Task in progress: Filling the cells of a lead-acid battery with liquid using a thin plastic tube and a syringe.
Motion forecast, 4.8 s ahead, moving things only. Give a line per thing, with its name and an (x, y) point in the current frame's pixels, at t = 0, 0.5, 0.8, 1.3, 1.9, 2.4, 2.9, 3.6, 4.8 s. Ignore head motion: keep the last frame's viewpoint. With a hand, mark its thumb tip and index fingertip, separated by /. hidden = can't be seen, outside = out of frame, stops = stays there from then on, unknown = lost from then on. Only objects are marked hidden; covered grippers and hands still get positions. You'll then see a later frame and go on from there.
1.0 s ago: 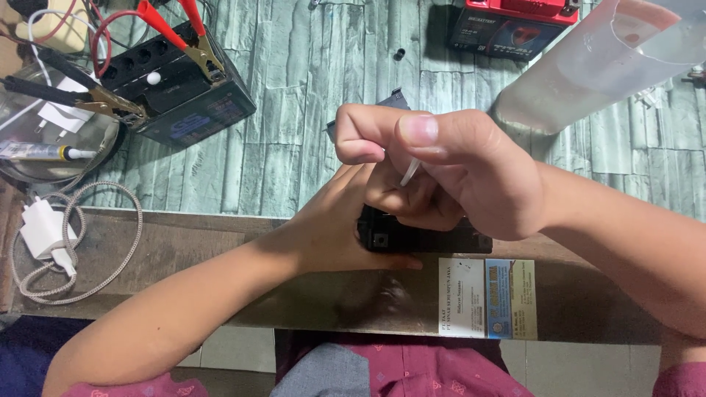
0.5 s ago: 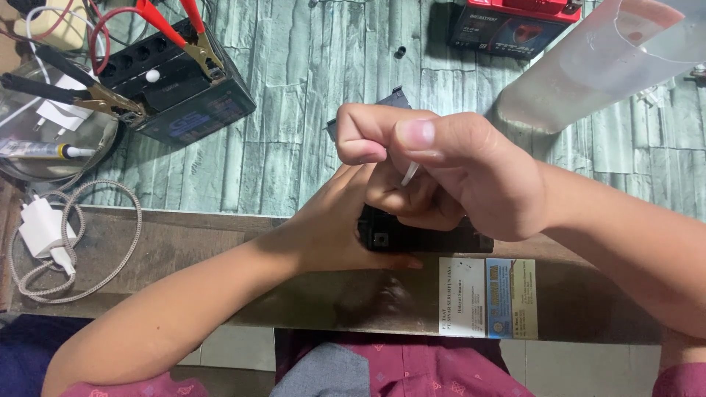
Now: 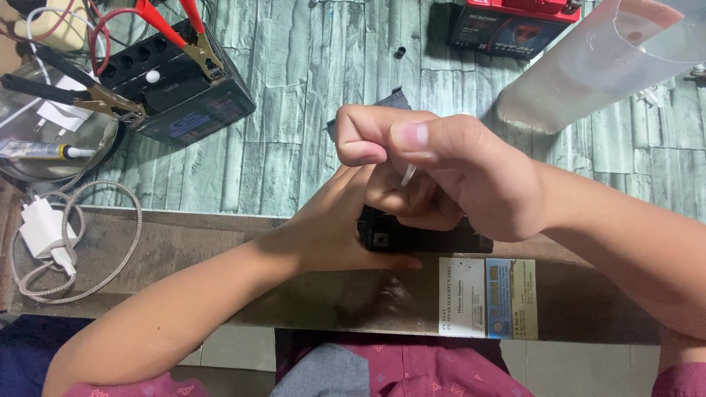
left hand: (422, 266)/(420, 186) (421, 265)/(419, 184) (418, 269)/(416, 151) (419, 264)/(415, 179) (421, 265)/(413, 189) (422, 265)/(417, 185) (422, 265)/(412, 191) (420, 266)/(416, 183) (422, 263)/(419, 179)
right hand: (396, 140)/(391, 170) (393, 140)/(389, 168) (399, 141)/(393, 162) (392, 153)/(383, 165) (391, 155)/(383, 167) (390, 156)/(382, 167) (387, 156)/(378, 169) stops

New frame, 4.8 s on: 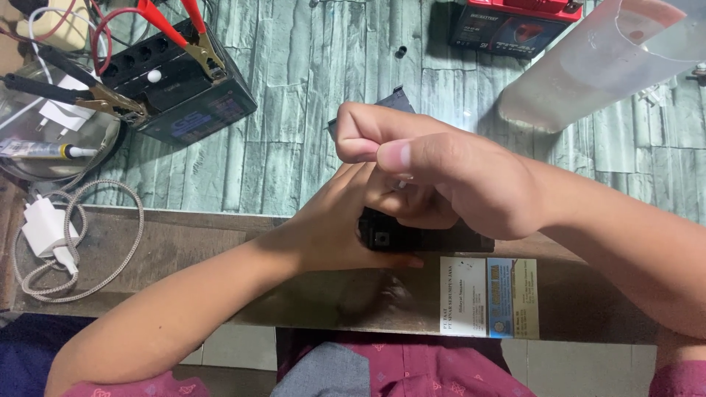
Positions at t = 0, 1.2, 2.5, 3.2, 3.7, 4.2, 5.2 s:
left hand: (422, 263)/(419, 179) (424, 261)/(414, 203) (420, 264)/(421, 183) (421, 264)/(419, 193) (419, 263)/(414, 183) (422, 262)/(413, 198) (419, 262)/(414, 187)
right hand: (382, 159)/(386, 162) (378, 156)/(392, 159) (419, 168)/(390, 157) (410, 174)/(391, 157) (422, 176)/(388, 155) (421, 184)/(394, 154) (424, 183)/(393, 147)

